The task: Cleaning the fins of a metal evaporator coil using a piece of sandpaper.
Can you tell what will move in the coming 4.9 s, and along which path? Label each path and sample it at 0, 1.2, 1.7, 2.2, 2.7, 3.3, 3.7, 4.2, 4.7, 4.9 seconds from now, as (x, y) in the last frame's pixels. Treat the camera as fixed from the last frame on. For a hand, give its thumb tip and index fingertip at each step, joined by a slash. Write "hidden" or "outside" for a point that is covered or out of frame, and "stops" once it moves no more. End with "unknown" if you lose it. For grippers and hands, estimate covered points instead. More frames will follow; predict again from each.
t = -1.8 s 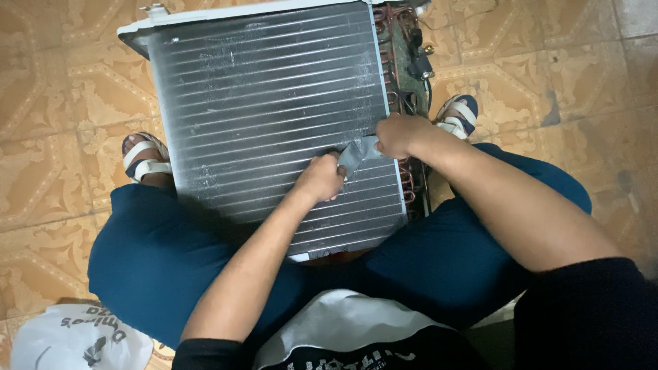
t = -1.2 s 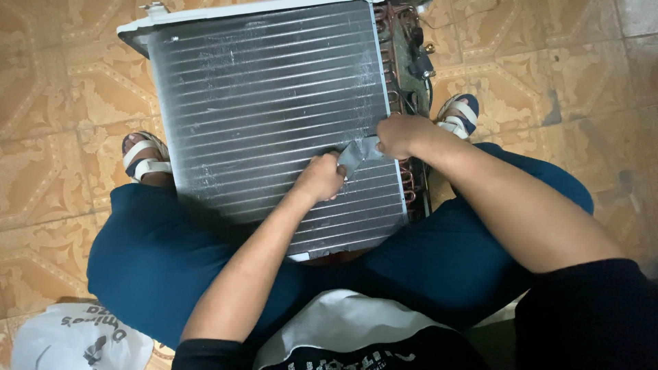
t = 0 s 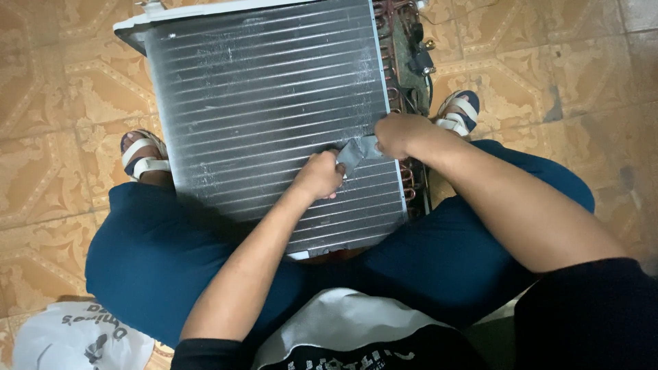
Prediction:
flat grey metal strip: (349, 155) (346, 148) (337, 156) (338, 151) (337, 141) (340, 141) (341, 142) (342, 143) (351, 139) (352, 139)
folded light grey metal strip: (372, 146) (371, 137) (378, 150) (381, 132) (379, 124) (378, 123) (378, 123) (378, 125) (373, 127) (372, 127)
left hand: (340, 169)/(338, 163) (337, 160)/(337, 154) (327, 167)/(324, 157) (329, 162)/(327, 156) (331, 154)/(326, 145) (332, 156)/(328, 145) (332, 156)/(328, 143) (334, 155)/(330, 145) (343, 153)/(339, 143) (346, 154)/(343, 144)
right hand: (382, 148)/(393, 150) (379, 137)/(394, 140) (385, 150)/(399, 149) (392, 130)/(406, 135) (393, 136)/(403, 134) (393, 135)/(405, 133) (390, 139)/(405, 132) (391, 136)/(403, 133) (387, 126)/(395, 131) (388, 124)/(395, 132)

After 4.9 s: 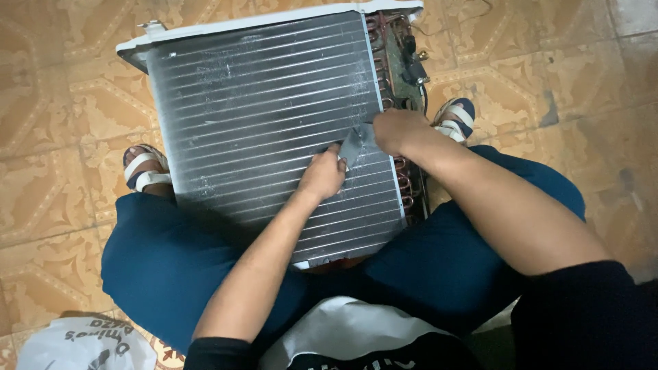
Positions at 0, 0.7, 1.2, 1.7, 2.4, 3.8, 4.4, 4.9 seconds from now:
flat grey metal strip: (350, 149) (331, 141) (315, 151) (209, 167) (169, 183) (175, 181) stops
folded light grey metal strip: (369, 137) (366, 124) (365, 131) (339, 131) (219, 179) (215, 182) stops
left hand: (344, 164)/(341, 154) (325, 155)/(323, 145) (310, 164)/(311, 155) (182, 198)/(194, 164) (156, 199)/(159, 180) (157, 193)/(166, 177) (156, 196)/(164, 204) (159, 196)/(166, 179)
right hand: (384, 134)/(392, 141) (376, 126)/(386, 126) (379, 137)/(382, 135) (349, 138)/(351, 128) (216, 175)/(219, 169) (207, 178)/(211, 171) (206, 179)/(214, 172) (204, 180)/(203, 176)

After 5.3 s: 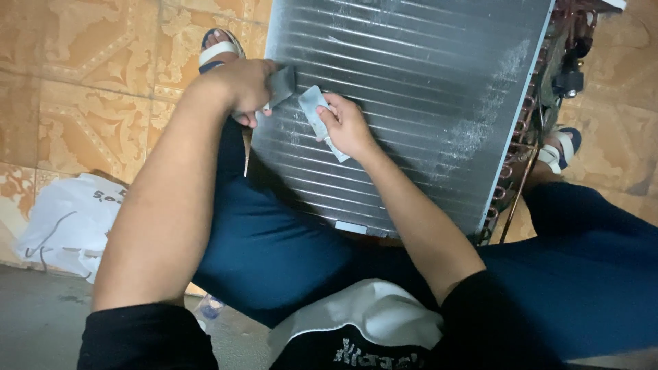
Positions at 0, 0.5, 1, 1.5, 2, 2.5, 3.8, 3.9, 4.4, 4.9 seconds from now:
flat grey metal strip: (280, 86) (287, 98) (290, 100) (286, 97) (286, 100) stops
left hand: (262, 96)/(280, 69) (264, 107)/(282, 100) (269, 106)/(271, 120) (268, 103)/(276, 86) (263, 108)/(278, 105) (264, 106)/(274, 104) (267, 110)/(271, 120) (267, 109)/(271, 119) (276, 108)/(274, 117) (271, 111)/(276, 116)

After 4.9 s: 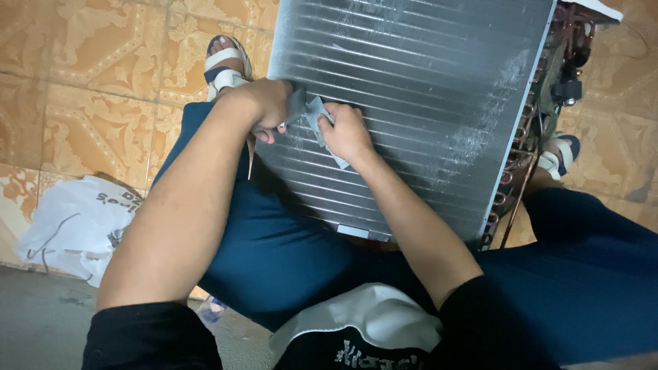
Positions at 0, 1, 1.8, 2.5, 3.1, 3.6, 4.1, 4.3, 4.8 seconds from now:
flat grey metal strip: (295, 106) (296, 103) (293, 99) (294, 108) (299, 108) (293, 91) (293, 97) (297, 104) (301, 117)
folded light grey metal strip: (319, 123) (320, 122) (321, 116) (320, 126) (322, 125) (339, 118) (329, 116) (328, 124) (327, 127)
left hand: (277, 114)/(281, 120) (278, 110)/(283, 112) (269, 108)/(291, 90) (275, 114)/(284, 110) (281, 116)/(284, 115) (266, 122)/(273, 111) (272, 114)/(274, 128) (281, 115)/(286, 119) (279, 122)/(288, 111)
right hand: (317, 118)/(321, 111) (318, 115)/(320, 111) (327, 110)/(324, 111) (320, 119)/(321, 113) (323, 119)/(323, 113) (338, 108)/(335, 102) (334, 113)/(336, 106) (331, 123)/(338, 120) (331, 126)/(338, 122)

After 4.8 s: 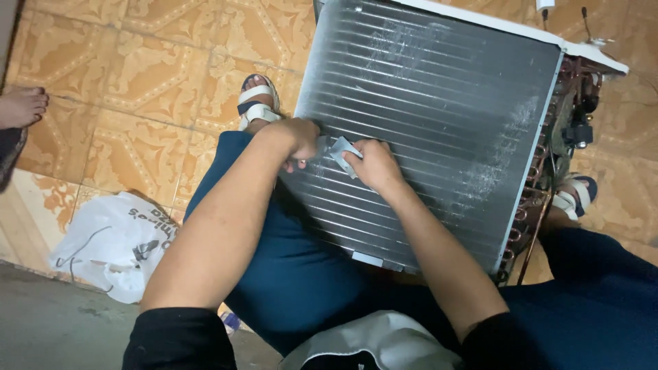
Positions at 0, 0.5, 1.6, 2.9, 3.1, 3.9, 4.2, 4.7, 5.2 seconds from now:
flat grey metal strip: (321, 146) (320, 144) (317, 148) (325, 132) (316, 133) (315, 142) stops
left hand: (301, 150)/(309, 140) (302, 147)/(309, 137) (297, 150)/(304, 144) (308, 134)/(316, 121) (301, 138)/(308, 124) (297, 147)/(301, 147) (299, 147)/(305, 133) (301, 147)/(303, 158) (301, 146)/(307, 129)
right hand: (348, 155)/(355, 151) (346, 154)/(353, 152) (342, 158)/(348, 157) (343, 151)/(348, 153) (352, 144)/(358, 145) (344, 151)/(349, 150) (340, 151)/(348, 148) (339, 149)/(348, 147) (337, 153)/(340, 149)

